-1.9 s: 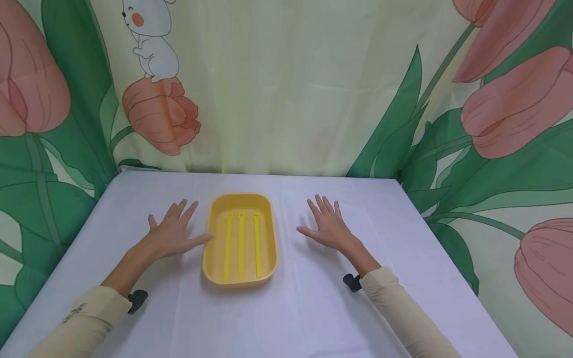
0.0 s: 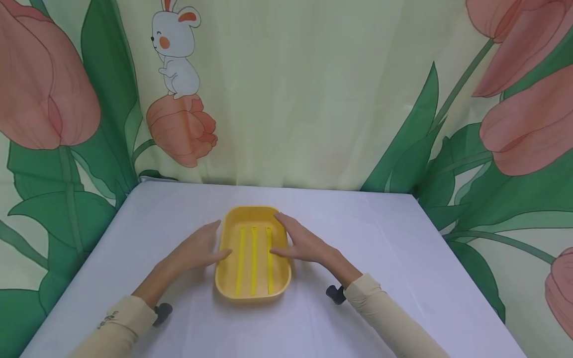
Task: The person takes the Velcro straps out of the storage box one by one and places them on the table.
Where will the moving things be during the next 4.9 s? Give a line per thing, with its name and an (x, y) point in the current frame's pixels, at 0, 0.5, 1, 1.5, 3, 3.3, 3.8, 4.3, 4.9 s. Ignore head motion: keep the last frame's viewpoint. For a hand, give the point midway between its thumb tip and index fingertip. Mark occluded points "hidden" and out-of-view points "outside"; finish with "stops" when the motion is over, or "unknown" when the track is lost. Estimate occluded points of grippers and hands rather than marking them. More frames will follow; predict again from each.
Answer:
right hand: (274, 234) (266, 233) (259, 233) (250, 238) (238, 250) (238, 250) (238, 254) stops

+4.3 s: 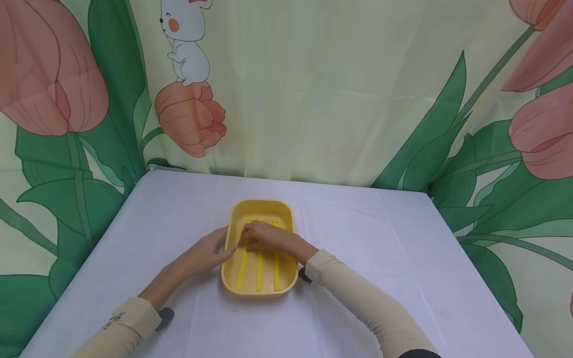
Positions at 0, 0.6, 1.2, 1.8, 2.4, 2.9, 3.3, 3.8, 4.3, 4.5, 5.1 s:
yellow Velcro strap: (244, 255) (244, 255) (243, 255) (243, 254) (243, 254) (244, 251) (247, 246) (252, 242) (266, 228) (274, 225) (295, 220)
right hand: (244, 250) (246, 251) (245, 251) (246, 251) (246, 248) (249, 243) (251, 241) (257, 237) (272, 223) (282, 218) (301, 219)

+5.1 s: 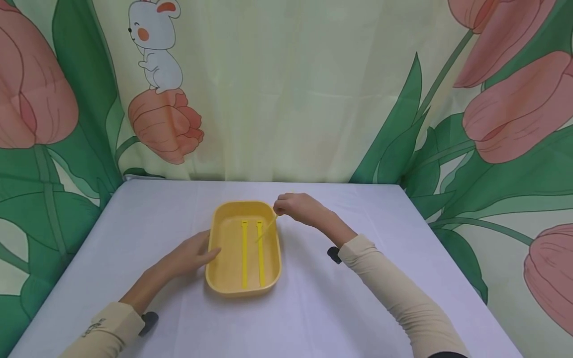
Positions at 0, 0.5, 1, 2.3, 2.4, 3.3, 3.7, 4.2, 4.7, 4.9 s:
yellow Velcro strap: (275, 218) (284, 218) (289, 220) (296, 218) (297, 217) (303, 231) (303, 234) stops
right hand: (280, 216) (288, 219) (293, 220) (300, 221) (301, 220) (305, 230) (304, 233) (306, 235) (304, 217) (298, 211)

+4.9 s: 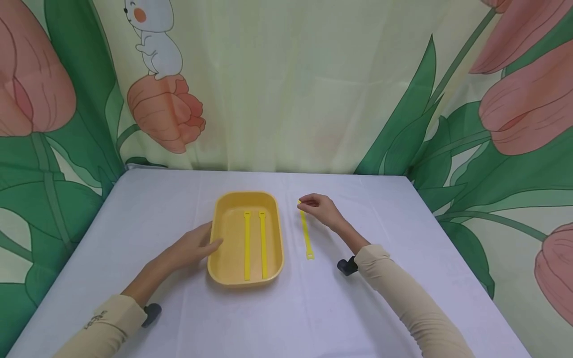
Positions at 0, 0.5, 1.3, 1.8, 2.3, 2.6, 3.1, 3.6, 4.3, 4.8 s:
right hand: (301, 204) (277, 202) (252, 214) (249, 220) (248, 226) (246, 230) (245, 236) stops

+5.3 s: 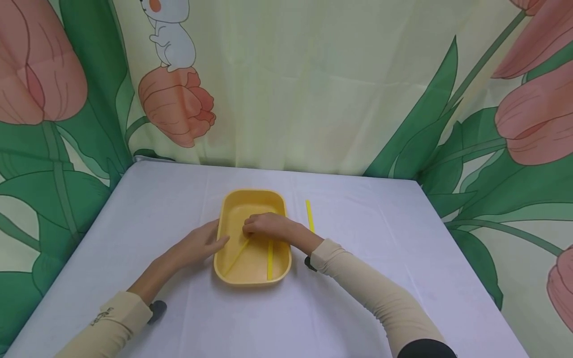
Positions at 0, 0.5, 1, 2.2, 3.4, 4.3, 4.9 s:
yellow Velcro strap: (245, 244) (245, 242) (248, 237) (273, 211) (304, 208) (325, 199) (331, 220)
right hand: (251, 236) (249, 237) (255, 234) (275, 213) (307, 211) (328, 204) (334, 221)

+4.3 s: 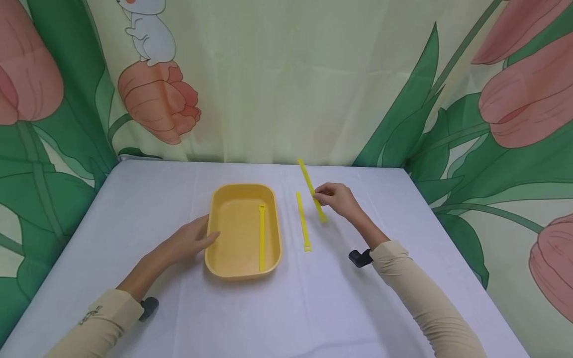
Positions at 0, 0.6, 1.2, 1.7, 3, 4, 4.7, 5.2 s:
yellow Velcro strap: (312, 191) (320, 211) (320, 219) stops
right hand: (316, 196) (324, 213) (324, 221) (325, 222) (278, 186) (244, 227) (257, 229) (256, 229)

